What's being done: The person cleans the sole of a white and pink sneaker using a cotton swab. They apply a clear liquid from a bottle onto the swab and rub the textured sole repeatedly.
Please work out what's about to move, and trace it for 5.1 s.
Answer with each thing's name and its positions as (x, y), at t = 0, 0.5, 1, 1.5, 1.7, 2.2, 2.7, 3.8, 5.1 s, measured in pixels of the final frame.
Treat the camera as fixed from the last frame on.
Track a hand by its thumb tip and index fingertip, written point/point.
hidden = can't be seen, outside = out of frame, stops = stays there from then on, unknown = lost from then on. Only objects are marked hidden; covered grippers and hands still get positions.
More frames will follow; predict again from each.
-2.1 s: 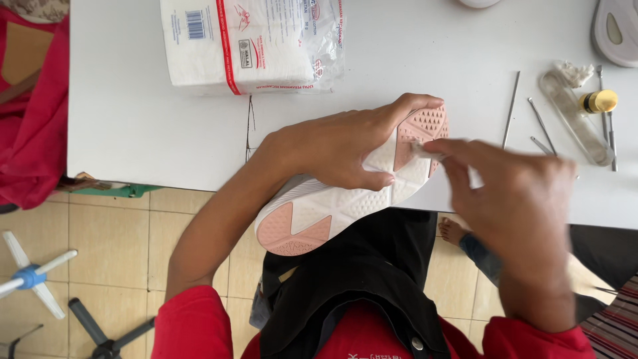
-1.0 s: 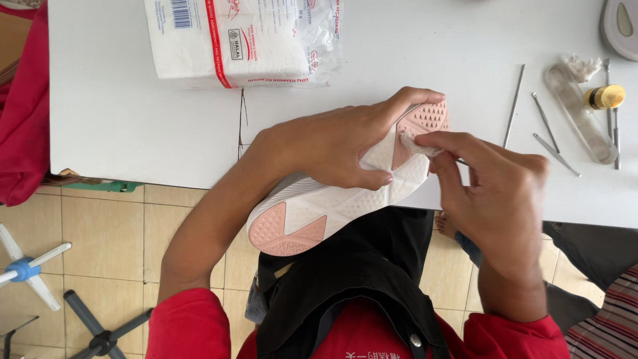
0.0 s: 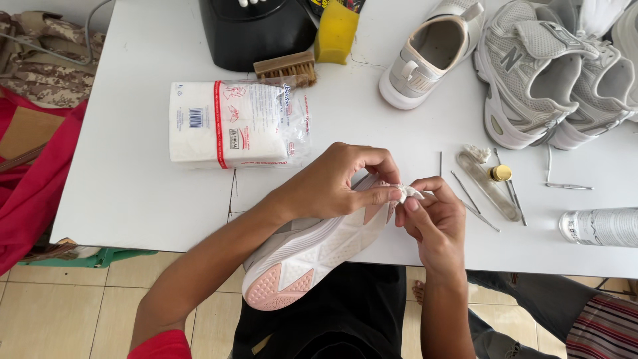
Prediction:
white cotton wad: (409, 192) (417, 200) (401, 197) (402, 196) (401, 198) (397, 213) (378, 201) (397, 192) (380, 196)
thin metal pick tool: (427, 193) (438, 223) (430, 215) (422, 201) (425, 206) (418, 224) hidden hidden hidden
left hand: (401, 197)/(399, 191) (405, 199)/(404, 187) (395, 192)/(404, 180) (398, 191)/(406, 184) (401, 192)/(404, 184) (377, 231)/(409, 176) (368, 211)/(394, 176) (360, 219)/(397, 178) (359, 218)/(393, 176)
right hand: (413, 199)/(411, 189) (414, 192)/(419, 192) (414, 203)/(413, 189) (418, 193)/(410, 188) (394, 210)/(416, 182) (399, 208)/(395, 206) (410, 201)/(377, 198) (413, 187)/(392, 190) (403, 195)/(379, 193)

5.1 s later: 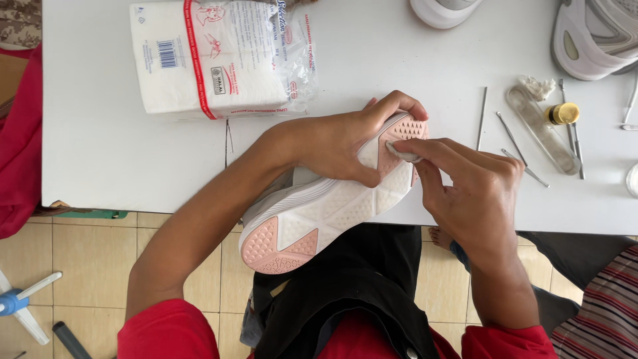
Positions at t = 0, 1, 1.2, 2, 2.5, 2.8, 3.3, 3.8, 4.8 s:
white cotton wad: (402, 152) (399, 151) (392, 154) (382, 152) (416, 151) (399, 156) (428, 156) (419, 140) (411, 164)
left hand: (376, 178)/(420, 125) (376, 178)/(420, 120) (378, 175)/(419, 119) (380, 178)/(417, 121) (378, 183)/(419, 128) (381, 181)/(416, 130) (377, 182)/(418, 128) (377, 180)/(419, 124) (381, 190)/(425, 129)
right hand: (432, 149)/(401, 149) (423, 147)/(399, 146) (423, 143)/(390, 149) (414, 148)/(385, 154) (434, 155)/(410, 145) (426, 157)/(400, 154) (447, 152)/(426, 146) (455, 136)/(418, 149) (434, 164)/(410, 161)

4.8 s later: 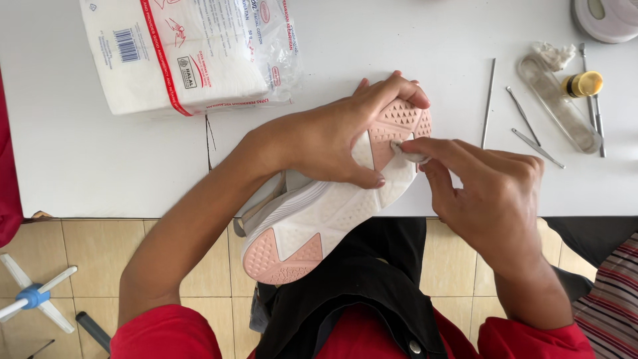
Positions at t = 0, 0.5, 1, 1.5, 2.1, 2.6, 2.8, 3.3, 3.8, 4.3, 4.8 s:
white cotton wad: (409, 153) (435, 147) (396, 147) (418, 153) (425, 150) (423, 150) (416, 149) (420, 150) (409, 141) (401, 142) (481, 130)
left hand: (376, 183)/(423, 112) (382, 185)/(429, 105) (384, 184)/(425, 112) (383, 191)/(431, 118) (385, 187)/(431, 114) (384, 190)/(429, 119) (385, 191)/(428, 120) (387, 189)/(428, 116) (387, 190)/(427, 121) stops
right hand: (434, 150)/(407, 149) (456, 147)/(434, 137) (434, 139)/(410, 145) (442, 146)/(421, 147) (456, 144)/(428, 145) (453, 146)/(423, 148) (455, 145)/(420, 149) (458, 153)/(424, 150) (446, 141)/(413, 140) (434, 140)/(403, 140) (484, 129)/(483, 122)

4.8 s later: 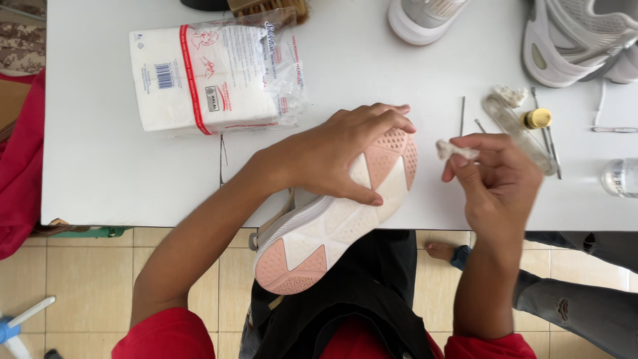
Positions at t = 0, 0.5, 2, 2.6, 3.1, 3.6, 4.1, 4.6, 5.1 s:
white and pink sneaker: (334, 209) (348, 202) (336, 202) stops
white cotton wad: (454, 151) (481, 196) (475, 235) (477, 231) (469, 250) (465, 236) outside outside outside
thin metal pick tool: hidden hidden (502, 244) (500, 226) (487, 239) (483, 232) outside outside outside
clear plastic bottle: (620, 178) (620, 178) (620, 178) (620, 178) (620, 178) (620, 178) (620, 178) outside outside
left hand: (379, 205)/(411, 136) (412, 206)/(448, 153) (472, 258)/(466, 250) (465, 244)/(472, 233) (472, 271)/(474, 251) (471, 250)/(464, 236) outside outside outside
right hand: (456, 150)/(455, 144) (490, 198)/(490, 193) (477, 234)/(496, 217) (465, 236)/(480, 215) (457, 241)/(474, 229) (472, 241)/(485, 222) outside outside outside

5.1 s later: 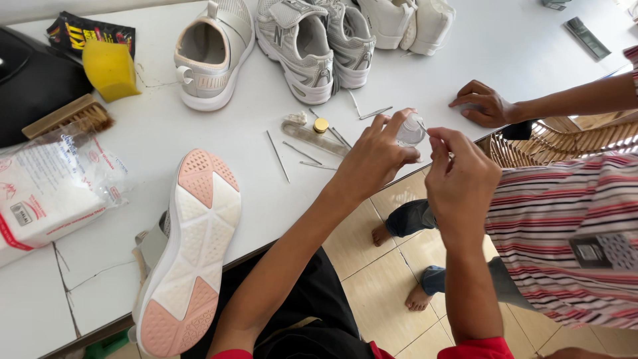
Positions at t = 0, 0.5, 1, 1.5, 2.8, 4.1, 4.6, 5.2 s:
white cotton wad: (417, 160) (372, 185) (324, 202) (252, 223) hidden hidden (282, 256) (254, 253)
thin metal pick tool: (425, 128) (409, 140) hidden hidden (256, 173) (256, 173) (256, 173) hidden
clear plastic bottle: (409, 130) (350, 158) (300, 178) (286, 185) (305, 215) (326, 205) (323, 226) (266, 196)
left hand: (409, 158)/(415, 156) (362, 183)/(369, 184) (307, 196)/(318, 200) (264, 229)/(258, 221) (243, 270)/(241, 248) (270, 247)/(278, 234) (284, 264)/(289, 253) (251, 256)/(250, 241)
right hand: (438, 136)/(429, 133) (411, 150)/(411, 146) (320, 187)/(312, 176) (280, 211)/(297, 161) (243, 239)/(223, 252) (282, 243)/(260, 236) (313, 230)/(305, 236) (250, 212)/(285, 157)

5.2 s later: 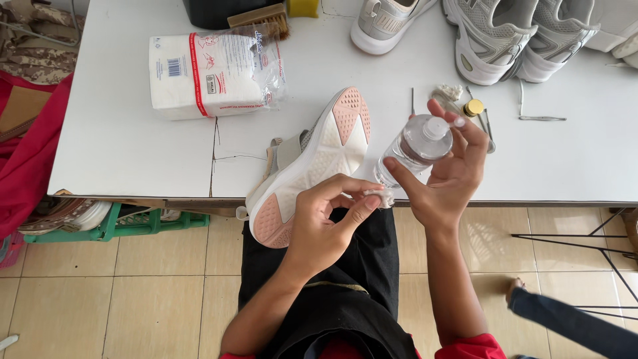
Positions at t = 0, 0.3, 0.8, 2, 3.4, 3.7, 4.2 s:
white cotton wad: (381, 196) (395, 209) (401, 205) (401, 205) (369, 212) (378, 223) (389, 248)
thin metal pick tool: hidden hidden hidden (418, 193) hidden (408, 233) hidden
clear plastic bottle: (414, 150) (415, 126) (419, 108) stops
left hand: (378, 198)/(380, 185) (391, 206)/(394, 207) (401, 205)/(402, 197) (392, 207)/(385, 196) (360, 219)/(364, 207) (374, 230)/(373, 215) (383, 248)/(386, 249)
right hand: (387, 159)/(455, 118) (387, 132)/(439, 101) (430, 144)/(459, 120) (398, 212)/(407, 194) (386, 206)/(379, 215) (373, 226)/(380, 220) (396, 244)/(385, 243)

